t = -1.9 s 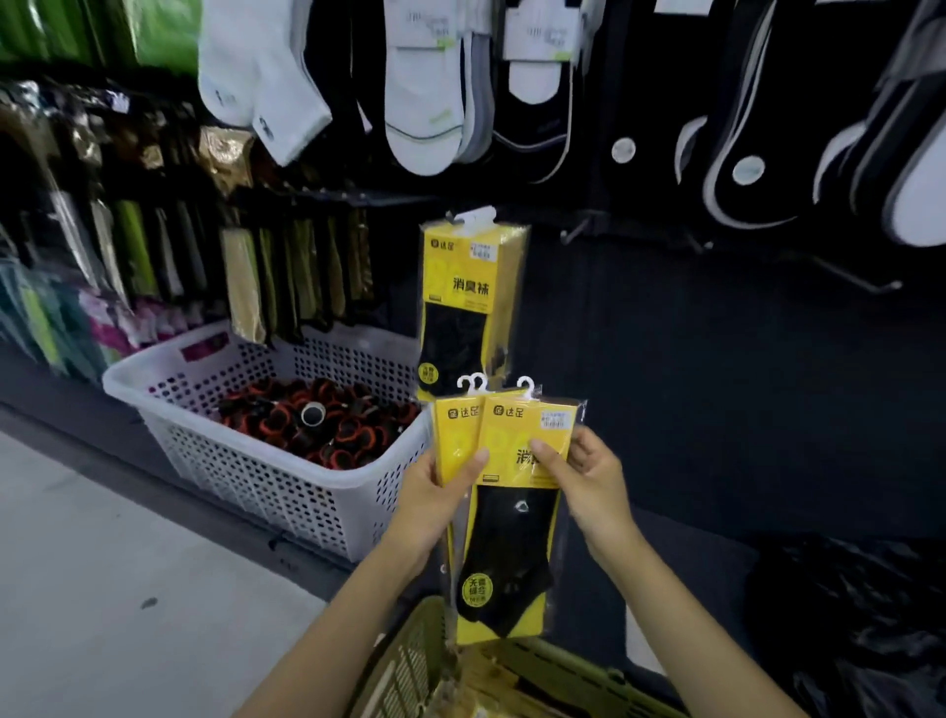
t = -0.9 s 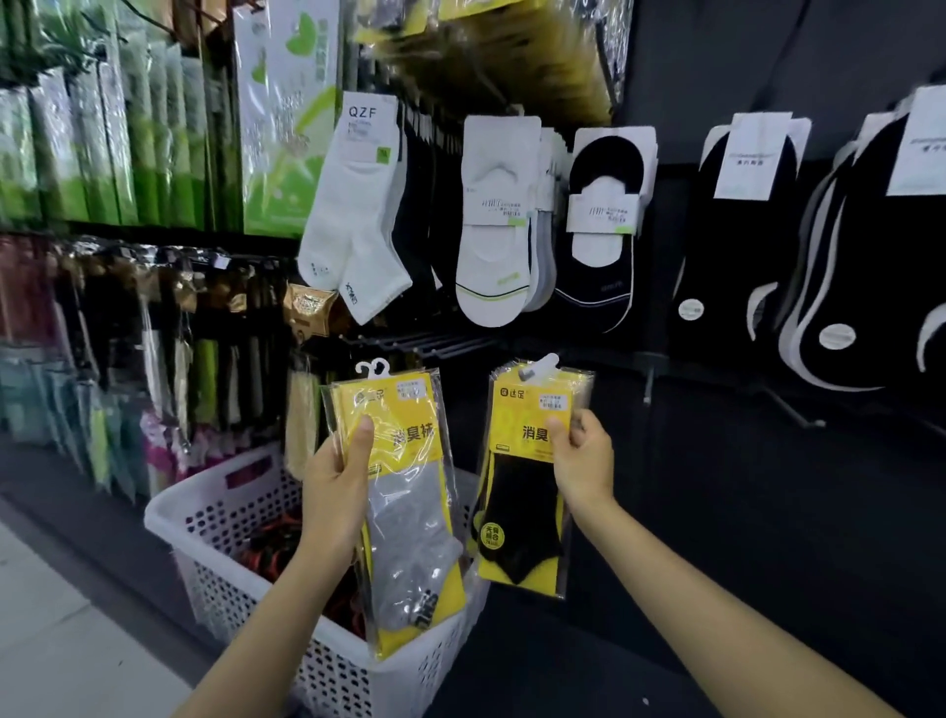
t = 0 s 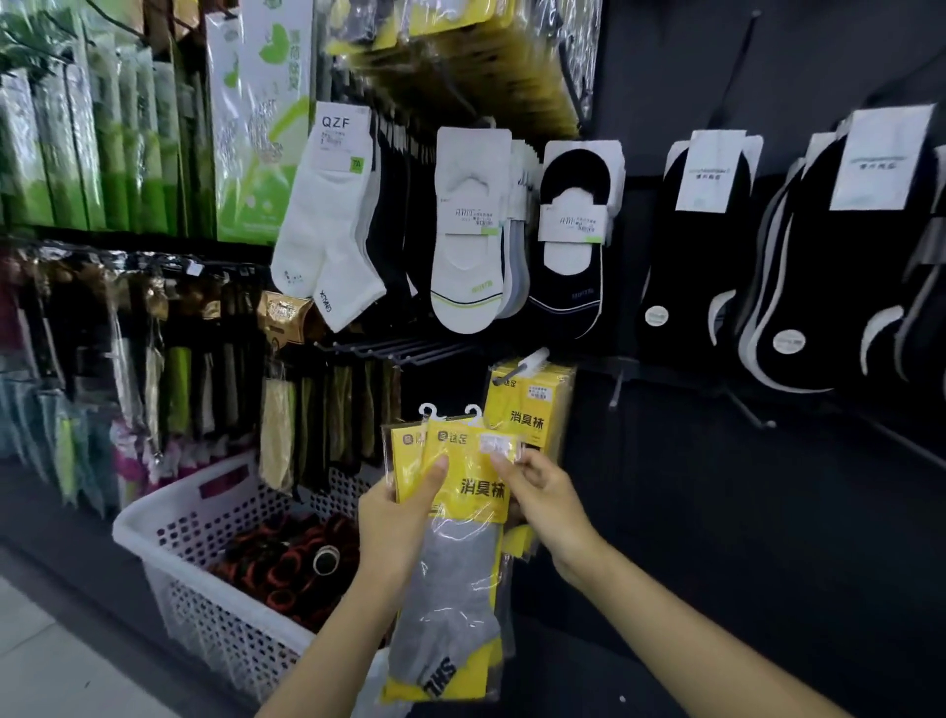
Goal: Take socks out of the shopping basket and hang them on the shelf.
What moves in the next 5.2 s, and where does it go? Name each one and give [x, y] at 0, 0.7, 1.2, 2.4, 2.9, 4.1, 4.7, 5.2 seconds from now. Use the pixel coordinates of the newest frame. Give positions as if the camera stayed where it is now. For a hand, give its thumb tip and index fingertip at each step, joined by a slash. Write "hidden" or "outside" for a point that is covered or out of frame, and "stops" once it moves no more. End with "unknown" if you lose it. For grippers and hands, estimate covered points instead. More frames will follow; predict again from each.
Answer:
yellow pack of light gray socks: [452, 563] [521, 511] [514, 469] [524, 412] hidden hidden hidden hidden
yellow pack of dark gray socks: [406, 466] [394, 530] [395, 531] [478, 606] [507, 504] [513, 494] stops
left hand: [446, 460]/[446, 463] [381, 429]/[395, 484] [384, 440]/[398, 472] [479, 481]/[499, 489] [483, 435]/[468, 415] outside outside outside
right hand: [491, 457]/[487, 459] [541, 411]/[536, 411] [541, 411]/[551, 417] [515, 438]/[509, 428] [527, 407]/[528, 400] outside outside outside

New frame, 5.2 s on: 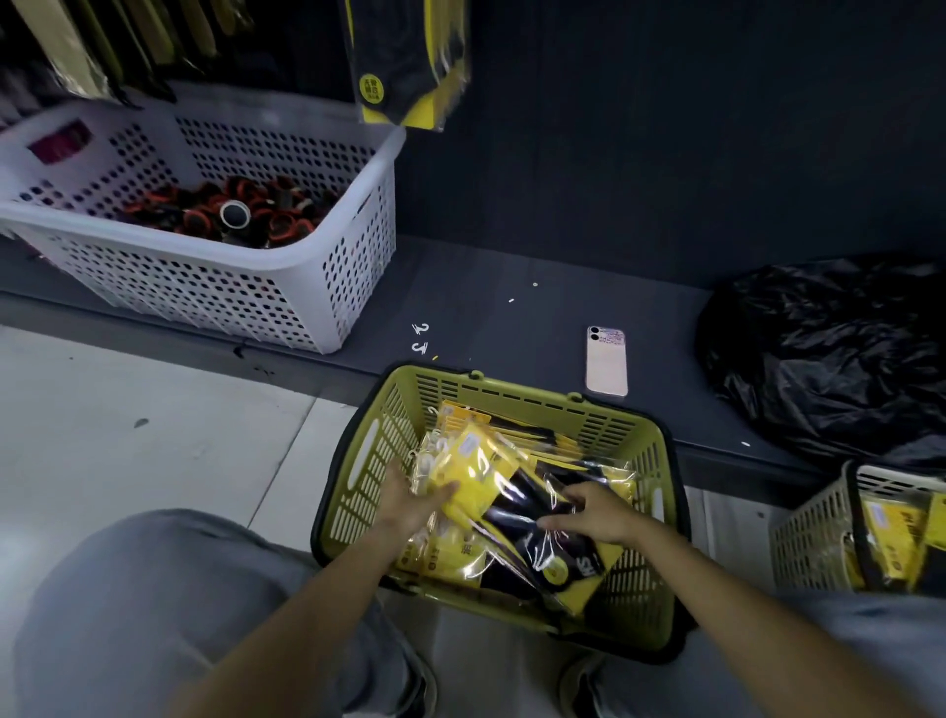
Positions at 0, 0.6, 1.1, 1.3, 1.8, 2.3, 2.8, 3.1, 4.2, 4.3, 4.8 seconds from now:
yellow pack of black socks with white logo: [520, 515] [522, 489] [511, 428] [484, 334] [414, 133] [370, 41] outside outside hidden hidden hidden
yellow pack of dark gray socks: hidden hidden hidden hidden [270, 148] [169, 70] [241, 103] [288, 114] [362, 41] [369, 31] outside
yellow pack of white socks with green logo: hidden hidden hidden hidden hidden hidden hidden hidden [151, 75] [157, 69] [210, 78]
left hand: [457, 481]/[398, 457] [517, 497]/[492, 427] [504, 380]/[490, 363] [460, 251]/[459, 249] [187, 10]/[219, 38] outside outside outside outside outside outside
right hand: [536, 524]/[544, 509] [526, 500]/[536, 451] [515, 374]/[546, 344] [489, 272]/[514, 256] [433, 30]/[430, 18] outside outside outside outside outside outside

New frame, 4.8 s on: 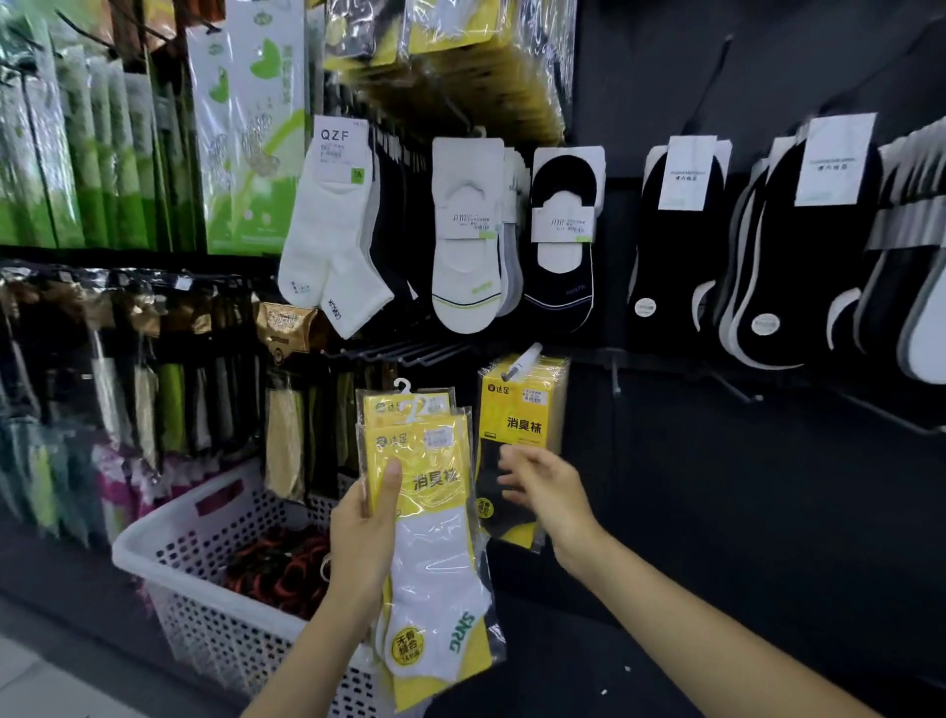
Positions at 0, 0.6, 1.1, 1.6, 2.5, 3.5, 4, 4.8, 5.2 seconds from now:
yellow pack of white socks with green logo: [429, 560] [490, 567] [535, 507] [509, 474] [518, 404] hidden hidden hidden hidden
yellow pack of white socks with green logo: hidden hidden [405, 541] [395, 539] [508, 560] [512, 468] hidden hidden hidden
yellow pack of plain white socks: hidden hidden [376, 388] [366, 397] [426, 510] [402, 518] [488, 526] [510, 494] [512, 481]
left hand: [397, 464]/[405, 499] [443, 459]/[458, 472] [371, 446]/[366, 491] [358, 451]/[352, 495] [410, 451]/[394, 505] [382, 461]/[365, 510] [473, 471]/[494, 474] [481, 445]/[463, 426] [488, 540]/[472, 516]
right hand: [503, 450]/[500, 452] [509, 465]/[510, 456] [559, 427]/[557, 424] [529, 415]/[536, 422] [540, 460]/[528, 455] [542, 424]/[554, 439] [517, 442]/[507, 450] [527, 422]/[538, 448] [572, 545]/[576, 545]

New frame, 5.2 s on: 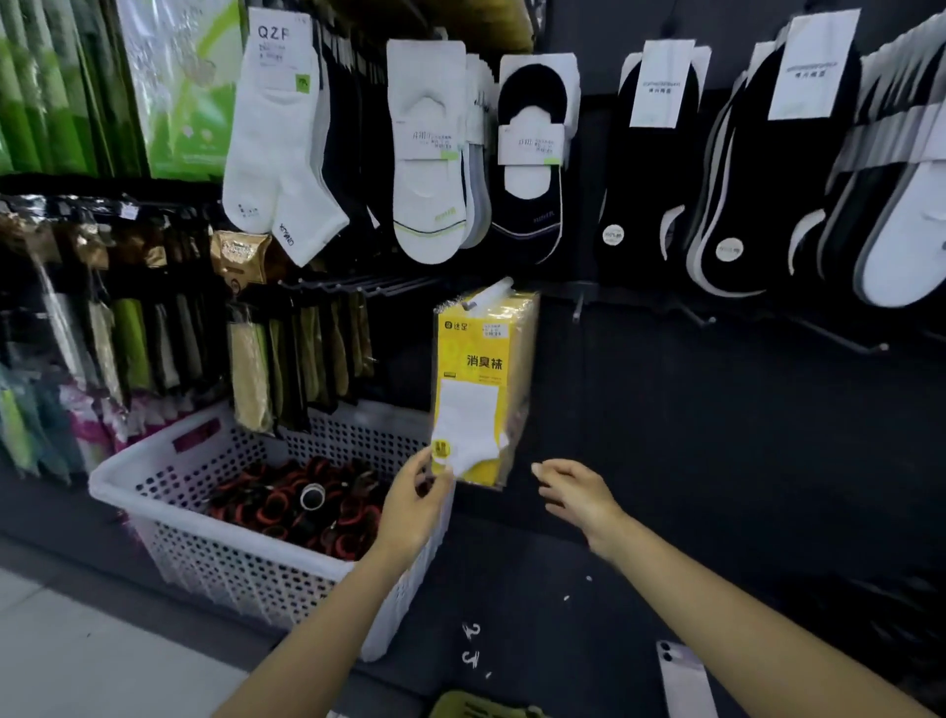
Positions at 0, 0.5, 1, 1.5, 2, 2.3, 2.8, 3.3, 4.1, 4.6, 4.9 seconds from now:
yellow pack of black socks with red logo: hidden outside outside outside outside outside outside [563, 565] [474, 399] [473, 381] [473, 381]
yellow pack of black socks with yellow logo: hidden hidden hidden hidden hidden hidden hidden [471, 583] [356, 443] [404, 468] [434, 476]
yellow pack of light gray socks: hidden hidden hidden hidden hidden hidden hidden [422, 421] [285, 309] [348, 322] [367, 321]
left hand: [450, 463]/[436, 443] outside outside outside outside outside outside [446, 476]/[453, 480] [312, 357]/[301, 390] [371, 369]/[365, 407] [388, 367]/[393, 367]
right hand: [531, 466]/[536, 467] outside outside outside outside outside outside [582, 476]/[578, 473] [495, 341]/[495, 344] [468, 360]/[466, 362] [440, 381]/[453, 381]

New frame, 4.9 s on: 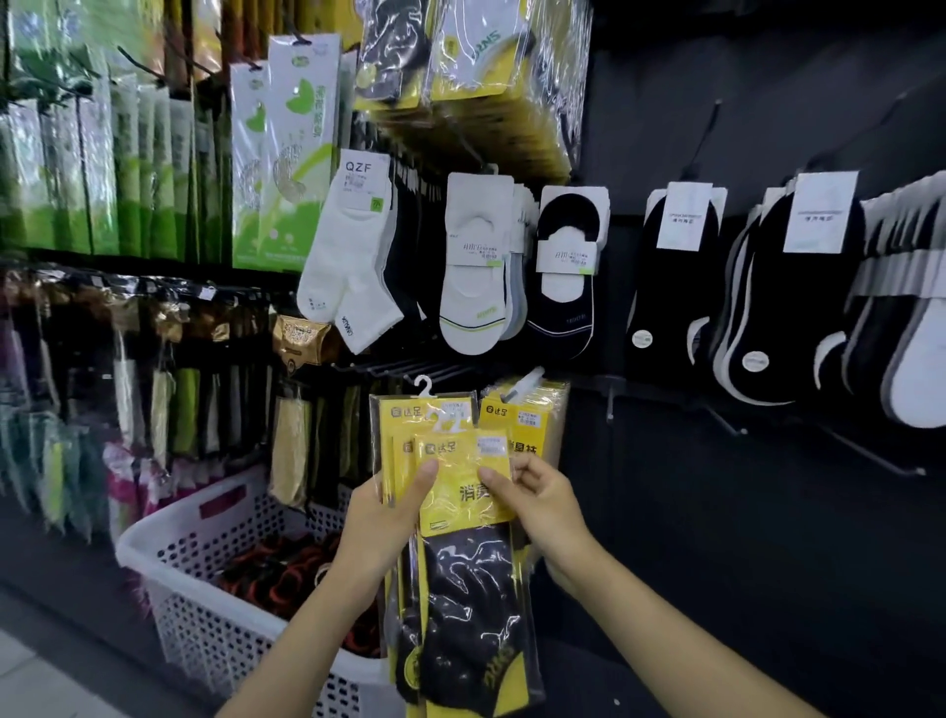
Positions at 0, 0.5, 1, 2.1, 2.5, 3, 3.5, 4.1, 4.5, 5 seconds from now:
yellow pack of black socks with yellow logo: [473, 574] [524, 530] [504, 488] [522, 414] hidden hidden hidden hidden hidden hidden
yellow pack of black socks with yellow logo: hidden [401, 556] [397, 549] [510, 573] [526, 519] [505, 489] [525, 413] hidden hidden hidden
yellow pack of light gray socks: [418, 415] [369, 407] [367, 409] [431, 522] [398, 526] [401, 529] [478, 546] [506, 523] [507, 497] [496, 504]
left hand: [435, 459]/[437, 458] [372, 440]/[340, 497] [371, 441]/[342, 492] [417, 446]/[399, 498] [370, 446]/[349, 498] [370, 450]/[352, 501] [463, 462]/[473, 508] [464, 450]/[464, 442] [473, 449]/[468, 438] [510, 688]/[503, 666]
right hand: [480, 474]/[490, 474] [549, 443]/[548, 443] [527, 429]/[533, 439] [544, 471]/[543, 476] [541, 431]/[543, 429] [534, 436]/[550, 446] [500, 453]/[493, 452] [521, 435]/[517, 436] [520, 439]/[526, 444] [613, 689]/[621, 673]

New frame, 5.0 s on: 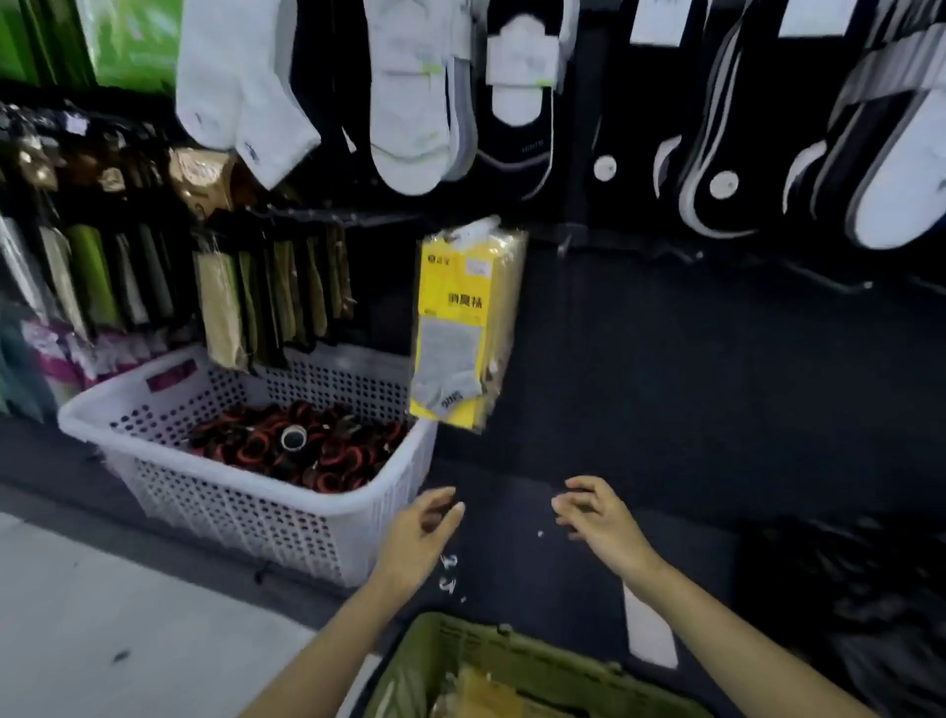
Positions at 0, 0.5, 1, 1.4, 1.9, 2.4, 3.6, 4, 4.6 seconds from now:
yellow pack of black socks: hidden outside outside outside [572, 576] [518, 497] [417, 294] [484, 179] [484, 179]
yellow pack of light gray socks: hidden hidden hidden hidden hidden hidden [373, 397] [479, 415] [571, 384]
bunch of yellow sock packs: hidden hidden hidden hidden hidden [417, 392] [305, 301] [413, 303] [418, 364]
left hand: [460, 507]/[455, 492] outside outside outside [502, 486]/[504, 483] [482, 424]/[466, 419] [346, 312]/[320, 367] [448, 313]/[452, 348] [396, 277]/[357, 338]
right hand: [552, 501]/[561, 489] outside outside outside [620, 553]/[603, 529] [525, 391]/[530, 393] [477, 305]/[477, 311] [513, 314]/[514, 318] [587, 291]/[589, 295]

